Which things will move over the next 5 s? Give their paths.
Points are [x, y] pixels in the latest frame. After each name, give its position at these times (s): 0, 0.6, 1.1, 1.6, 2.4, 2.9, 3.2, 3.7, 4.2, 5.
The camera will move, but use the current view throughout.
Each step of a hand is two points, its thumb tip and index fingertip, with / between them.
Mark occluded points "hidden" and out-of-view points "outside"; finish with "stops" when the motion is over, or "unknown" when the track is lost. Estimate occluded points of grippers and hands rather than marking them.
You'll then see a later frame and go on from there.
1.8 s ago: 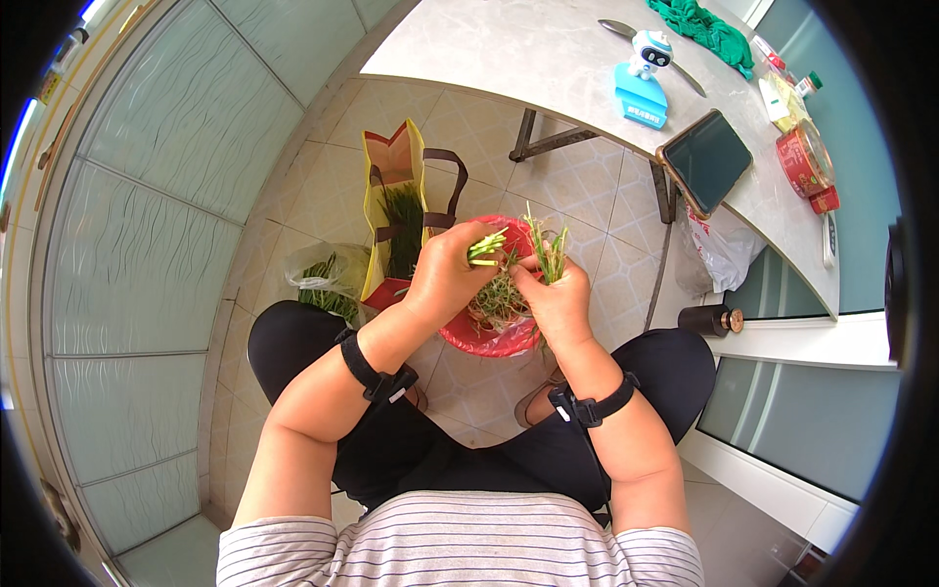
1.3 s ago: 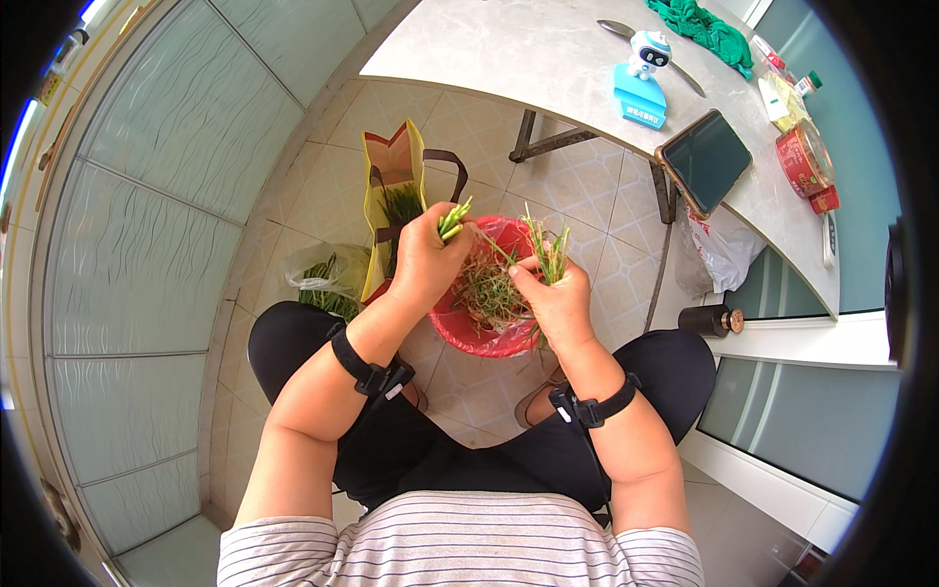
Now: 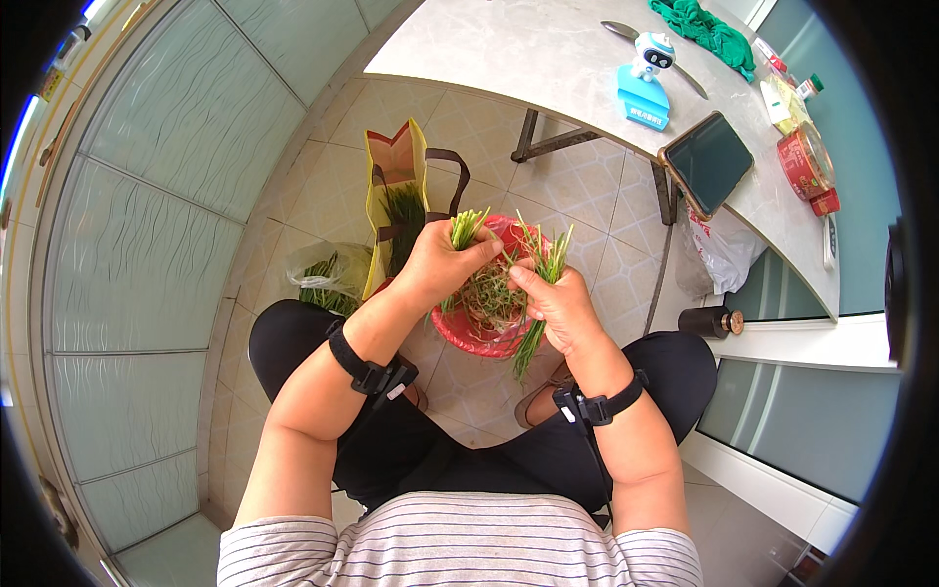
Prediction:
bunch of trimmed green chives: [459, 247] [454, 245] [461, 255] [462, 250] [464, 261] [461, 245] [471, 266] [438, 241] [408, 224] [400, 215]
left hand: [497, 246]/[494, 250] [486, 243]/[488, 244] [500, 246]/[501, 248] [502, 245]/[506, 251] [507, 249]/[504, 256] [493, 238]/[490, 244] [506, 247]/[512, 253] [445, 191]/[461, 201] [398, 170]/[414, 172] [392, 167]/[409, 170]
right hand: [517, 269]/[517, 270] [524, 264]/[519, 269] [520, 263]/[518, 267] [519, 263]/[516, 268] [519, 264]/[517, 267] [520, 263]/[517, 267] [522, 262]/[516, 264] [503, 286]/[495, 292] [504, 290]/[497, 294] [530, 264]/[525, 265]

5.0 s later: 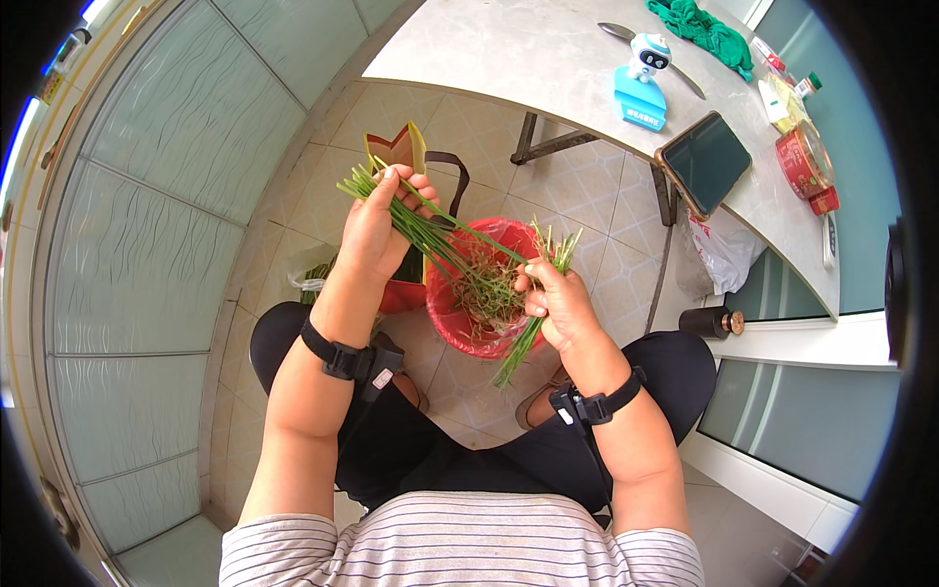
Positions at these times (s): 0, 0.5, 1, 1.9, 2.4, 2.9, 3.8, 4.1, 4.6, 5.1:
bunch of trimmed green chives: [401, 217] [396, 215] [436, 243] [407, 225] [385, 228] [449, 248] [472, 267] [437, 244] [413, 233] [406, 230]
bunch of untrimmed chives with dry ends: [541, 299] [550, 294] [540, 291] [547, 293] [580, 283] [550, 294] [540, 300] [538, 305] stops
left hand: [392, 169]/[409, 173] [384, 167]/[400, 170] [456, 206]/[466, 214] [428, 191]/[428, 194] [395, 182]/[392, 188] [474, 220]/[477, 227] [499, 232]/[510, 240] [452, 199]/[465, 210] [419, 181]/[433, 188] [405, 174]/[421, 181]
right hand: [530, 266]/[525, 267] [528, 262]/[525, 259] [517, 267]/[512, 268] [525, 266]/[522, 266] [568, 245]/[563, 246] [528, 263]/[523, 260] [525, 260]/[518, 262] [519, 269]/[504, 276] [512, 279]/[499, 284] [512, 282]/[499, 286]

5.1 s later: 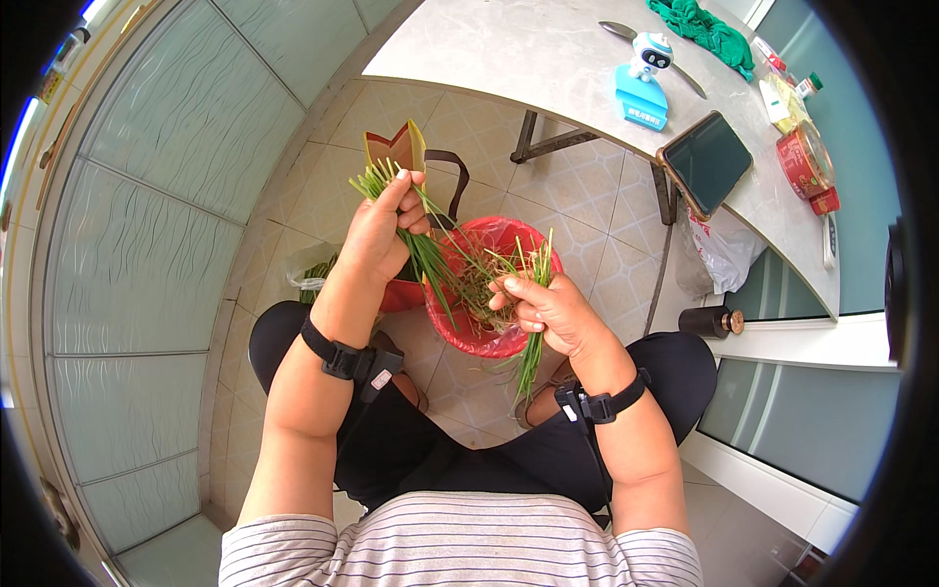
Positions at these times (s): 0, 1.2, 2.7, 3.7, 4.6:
bunch of trimmed green chives: [405, 229] [405, 221] [425, 237] [458, 255] [452, 254]
left hand: [404, 173]/[419, 180] [404, 169]/[419, 180] [458, 219]/[457, 223] [498, 247]/[499, 251] [479, 220]/[488, 227]
right hand: [511, 280]/[499, 285] [517, 273]/[512, 271] [529, 258]/[524, 257] [520, 266]/[516, 269] [517, 276]/[513, 278]

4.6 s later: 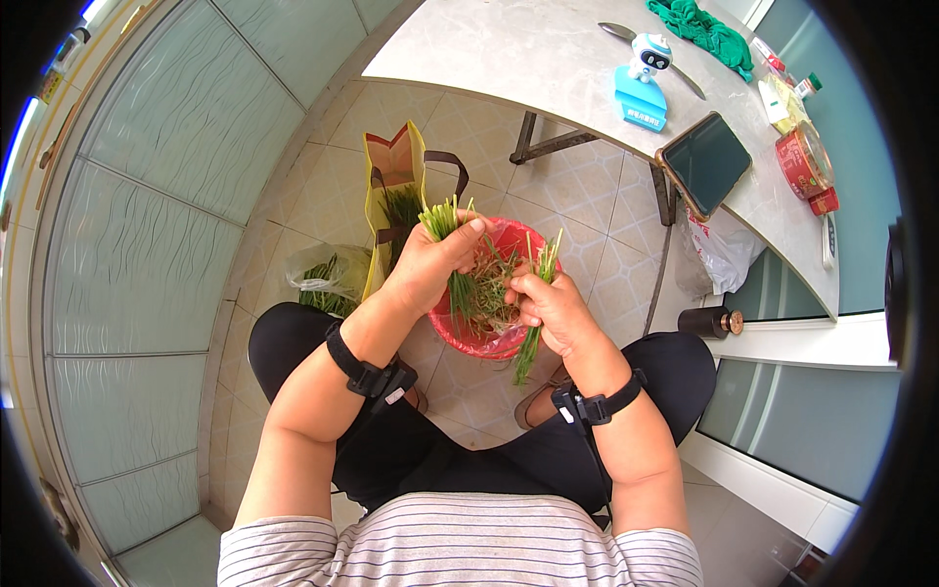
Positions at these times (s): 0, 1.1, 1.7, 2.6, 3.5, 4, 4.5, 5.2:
bunch of trimmed green chives: [452, 255] [457, 257] [459, 265] [354, 215] [433, 246] [455, 264] [431, 244] [423, 241]
left hand: [478, 221]/[487, 228] [468, 214]/[480, 223] [494, 236]/[496, 239] [361, 160]/[362, 164] [460, 211]/[462, 214] [490, 233]/[492, 234] [455, 208]/[454, 224] [449, 198]/[449, 217]
right hand: [517, 277]/[513, 279] [526, 261]/[523, 259] [518, 262]/[503, 270] [545, 252]/[528, 263] [518, 266]/[513, 259] [509, 272]/[508, 273] stops

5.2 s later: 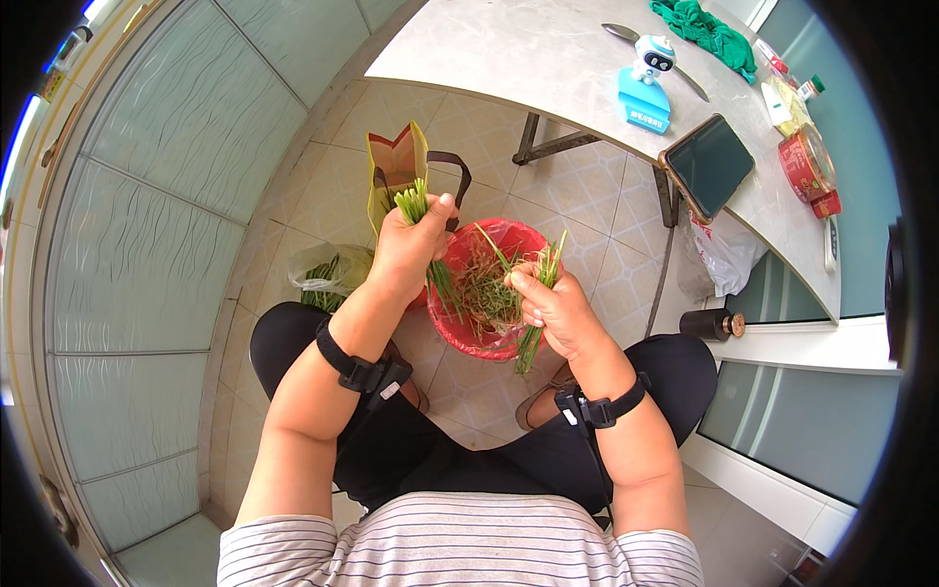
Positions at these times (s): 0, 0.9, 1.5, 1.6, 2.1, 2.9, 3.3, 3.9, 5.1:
bunch of trimmed green chives: [425, 242] [434, 243] [405, 225] [401, 222] [387, 218] [382, 212] [383, 213] [458, 259] [380, 219]
left hand: [452, 199]/[452, 218] [428, 187]/[444, 199] [385, 169]/[401, 174] [380, 167]/[396, 172] [360, 165]/[376, 168] [355, 160]/[369, 164] [357, 161]/[371, 165] [496, 237]/[498, 240] [402, 176]/[401, 179]
right hand: [516, 272]/[511, 281] [503, 293]/[498, 304] [503, 298]/[497, 306] [503, 298]/[498, 306] [504, 299]/[499, 304] [527, 266]/[530, 270] [525, 265]/[528, 269] [509, 284]/[507, 264] [547, 253]/[535, 261]

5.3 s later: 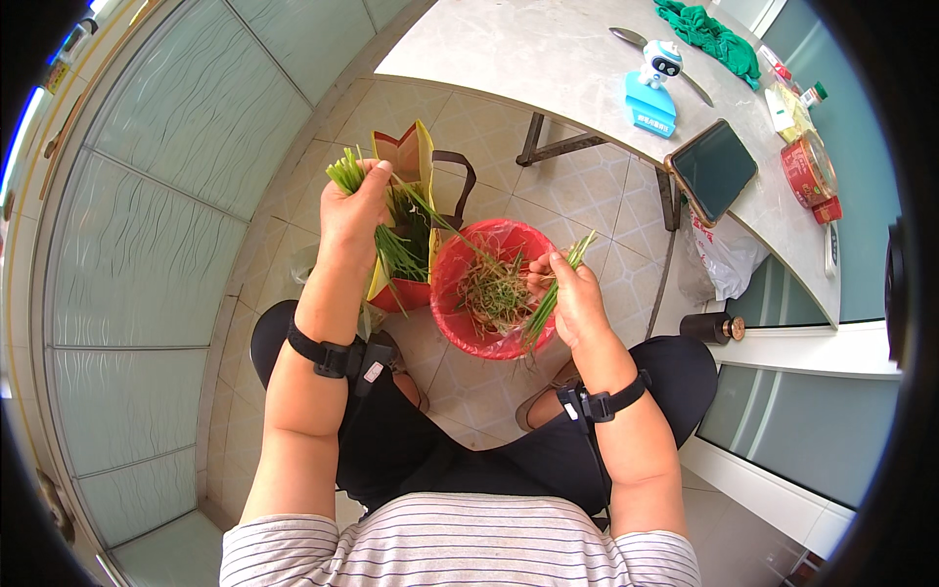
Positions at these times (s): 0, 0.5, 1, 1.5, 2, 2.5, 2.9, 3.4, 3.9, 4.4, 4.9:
bunch of trimmed green chives: [370, 210] [354, 210] [441, 245] [470, 258] [451, 238] [444, 235] [462, 243] stops
bunch of untrimmed chives with dry ends: [556, 292] [561, 294] [545, 291] [549, 292] [550, 292] [551, 291] [554, 284] [585, 270] [700, 234] [705, 228] [727, 250]
left hand: [386, 166]/[386, 170] [367, 157]/[364, 162] [478, 215]/[476, 218] [514, 254]/[510, 252] [487, 231]/[485, 234] [474, 231]/[471, 235] [495, 249]/[489, 250] [502, 228]/[508, 241] [504, 237]/[507, 248] stops
right hand: [554, 253]/[542, 261] [559, 255]/[547, 260] [513, 270]/[509, 263] [516, 269]/[516, 273] [515, 272]/[518, 276] [519, 268]/[521, 272] [525, 265]/[520, 269] [553, 257]/[550, 248] [677, 204]/[715, 178] [687, 190]/[702, 174] [718, 207]/[728, 205]

